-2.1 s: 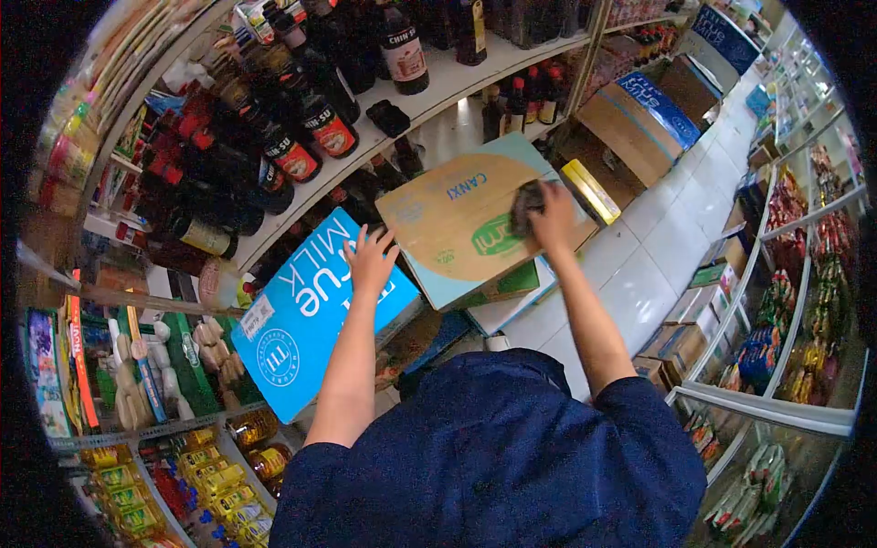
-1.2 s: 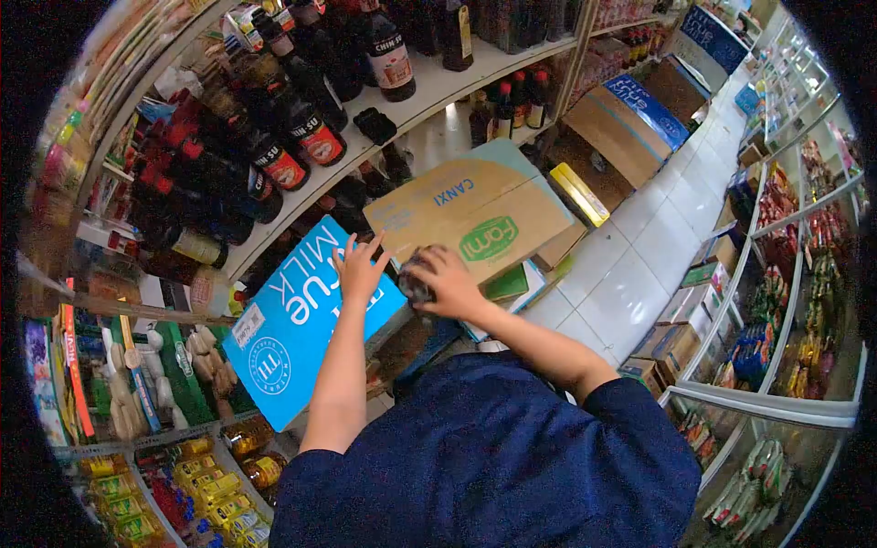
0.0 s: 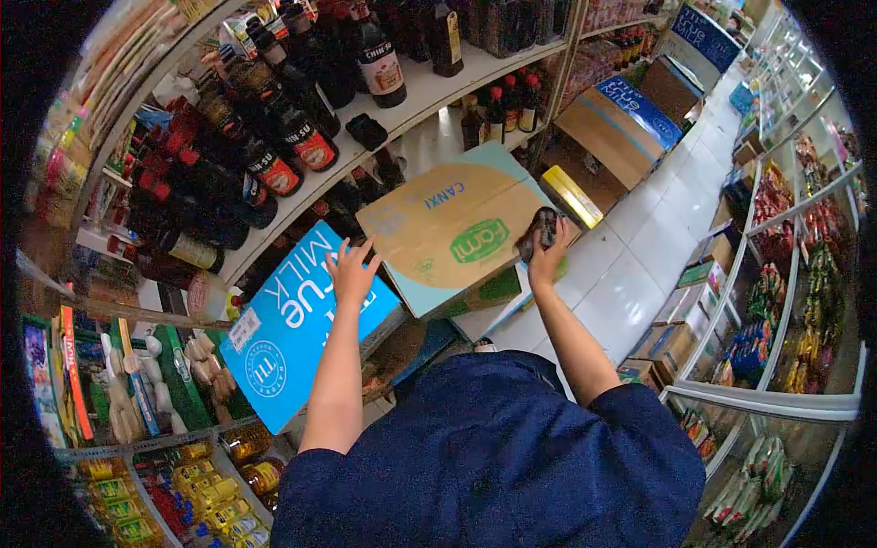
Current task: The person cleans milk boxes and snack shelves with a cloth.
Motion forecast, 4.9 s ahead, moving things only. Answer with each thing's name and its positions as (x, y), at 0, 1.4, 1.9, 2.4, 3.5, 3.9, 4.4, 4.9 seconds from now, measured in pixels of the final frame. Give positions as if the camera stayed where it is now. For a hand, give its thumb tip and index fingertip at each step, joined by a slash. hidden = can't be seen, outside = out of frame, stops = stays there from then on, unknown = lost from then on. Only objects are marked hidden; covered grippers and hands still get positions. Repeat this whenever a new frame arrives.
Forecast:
dark patterned cleaning cloth: (539, 232) (364, 201) (481, 145) (442, 291) (572, 407) (650, 361) (672, 257) (718, 181)
left hand: (380, 256)/(372, 237) (385, 259)/(364, 236) (388, 259)/(366, 235) (381, 260)/(362, 238) (551, 409)/(554, 392) (643, 343)/(638, 341) (667, 249)/(664, 247) (726, 170)/(721, 167)
right hand: (537, 231)/(555, 218) (370, 207)/(373, 189) (474, 154)/(481, 141) (453, 309)/(442, 280) (601, 414)/(598, 395) (666, 380)/(665, 373) (694, 280)/(692, 276) (717, 195)/(716, 189)

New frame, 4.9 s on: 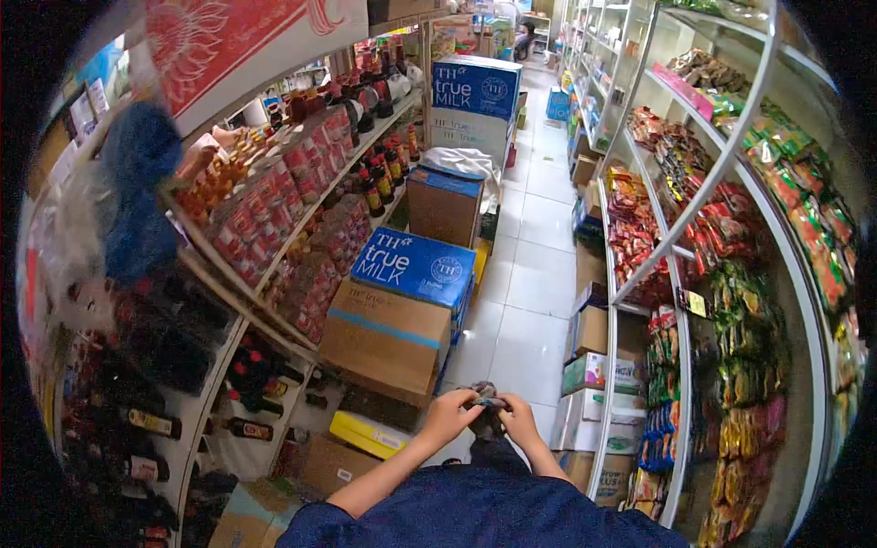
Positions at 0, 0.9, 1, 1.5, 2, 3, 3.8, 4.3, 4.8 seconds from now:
dark patterned cleaning cloth: (485, 407) (539, 201) (544, 186) (587, 159) (627, 149) (649, 163) (672, 207) (669, 210) (655, 182)
left hand: (482, 405)/(476, 396) (539, 208)/(530, 200) (547, 194)/(538, 186) (585, 155)/(585, 150) (624, 149)/(628, 142) (646, 163)/(650, 164) (647, 170)/(659, 173) stops
right hand: (499, 410)/(496, 397) (547, 195)/(542, 190) (551, 178)/(547, 175) (662, 227)/(660, 231) (694, 330)/(698, 340) (641, 162)/(650, 163) (666, 205)/(671, 211) (660, 210)/(668, 213) (655, 183)/(659, 186)

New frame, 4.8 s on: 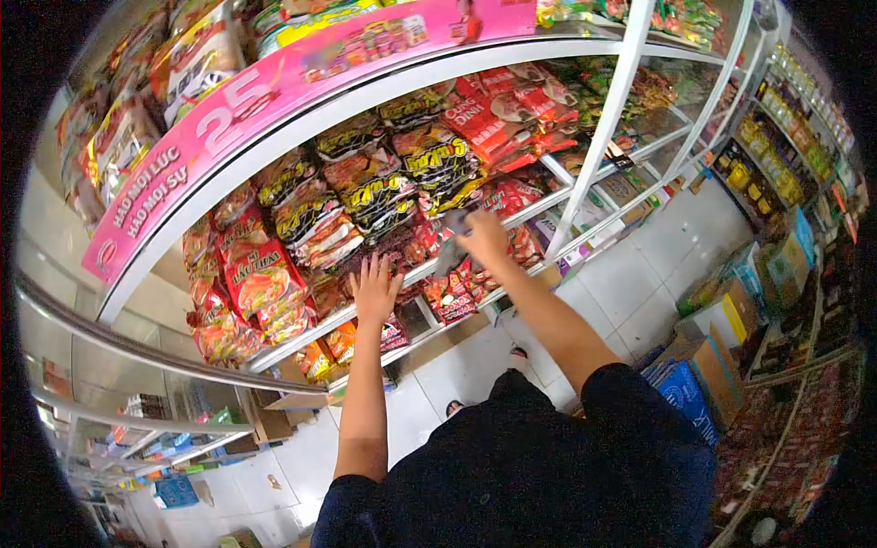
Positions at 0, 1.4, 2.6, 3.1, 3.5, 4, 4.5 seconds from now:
dark patterned cleaning cloth: (454, 238) (520, 184) (487, 218) (447, 246) (416, 252) (270, 317) (176, 167)
left hand: (401, 276)/(383, 255) (409, 277)/(377, 259) (409, 277)/(378, 259) (446, 270)/(416, 238) (407, 264)/(404, 247) (264, 324)/(227, 305) (171, 190)/(149, 162)
right hand: (458, 236)/(468, 225) (516, 191)/(528, 177) (492, 226)/(496, 207) (449, 243)/(452, 225) (466, 254)/(462, 222) (511, 173)/(500, 161) (544, 21)/(542, 21)

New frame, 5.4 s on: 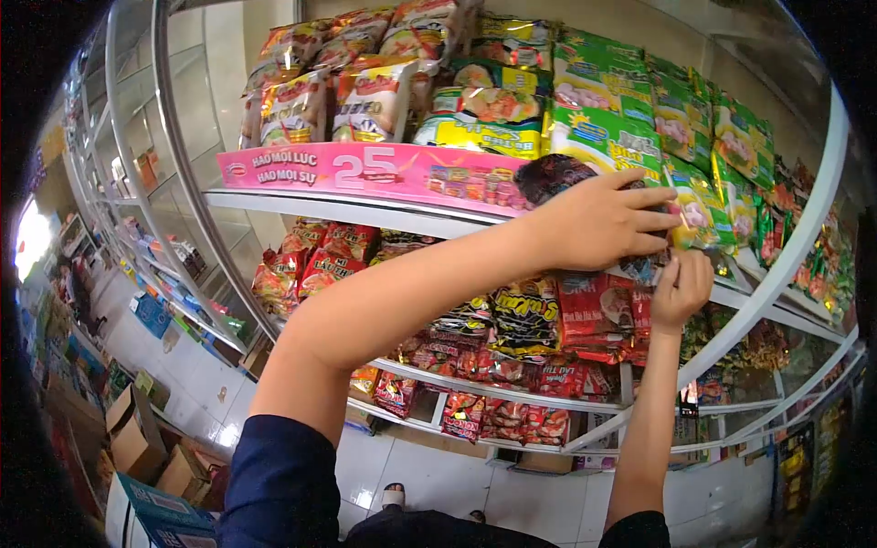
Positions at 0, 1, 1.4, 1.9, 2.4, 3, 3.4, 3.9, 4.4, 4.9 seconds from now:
dark patterned cleaning cloth: (569, 192) (251, 171) (405, 154) (611, 182) (299, 158) (404, 195) (604, 278) (608, 207) (354, 184) (241, 183)
left hand: (634, 259)/(663, 244) (261, 166)/(256, 127) (450, 187)/(491, 147) (649, 241)/(686, 242) (300, 169)/(307, 130) (398, 218)/(407, 174) (594, 381)/(620, 251) (241, 160)/(218, 153) (228, 182)/(226, 173) (231, 185)/(219, 168)
right hand: (674, 256)/(674, 253) (676, 253)/(673, 250) (670, 254)/(676, 246) (676, 263)/(686, 251) (678, 250)/(681, 248) (625, 267)/(652, 244) (598, 274)/(638, 245) (587, 224)/(613, 185) (353, 196)/(319, 174) (240, 193)/(217, 179)

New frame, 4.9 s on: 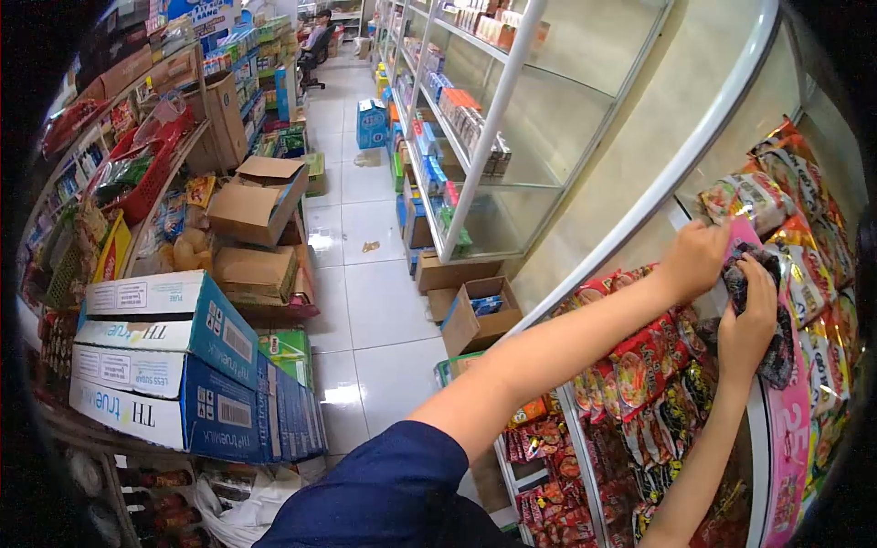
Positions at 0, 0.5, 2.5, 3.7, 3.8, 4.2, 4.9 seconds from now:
dark patterned cleaning cloth: (761, 312) (746, 316) (179, 230) (110, 359) (108, 364) (125, 354) (166, 387)
left hand: (720, 254)/(728, 223) (653, 301)/(652, 241) (385, 170)/(384, 171) (159, 396)/(131, 398) (160, 396)/(131, 397) (157, 406)/(135, 397) (188, 427)/(166, 450)
right hand: (740, 300)/(746, 262) (739, 284)/(750, 259) (177, 218)/(163, 206) (85, 376)/(72, 372) (80, 376)/(67, 370) (105, 381)/(99, 375) (173, 409)/(158, 422)

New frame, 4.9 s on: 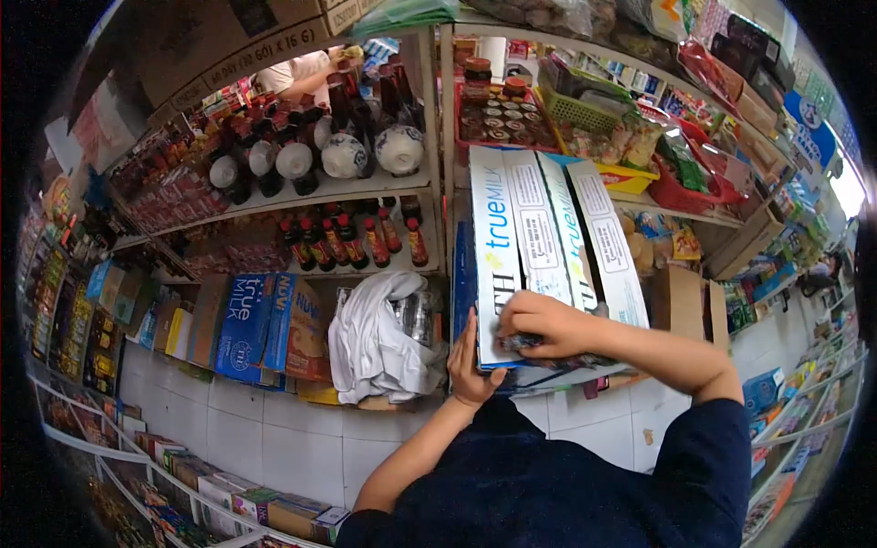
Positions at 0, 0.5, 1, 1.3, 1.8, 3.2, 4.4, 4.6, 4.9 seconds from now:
dark patterned cleaning cloth: (548, 349) (513, 243) (501, 178) (512, 223) (510, 351) (494, 183) (544, 233) (523, 188) (527, 215)
right hand: (523, 351)/(509, 336) (471, 211)/(473, 192) (475, 143)/(484, 126) (474, 179)/(484, 169) (476, 332)/(469, 309) (479, 144)/(488, 125) (512, 195)/(511, 178) (506, 154)/(506, 135) (500, 179)/(508, 165)

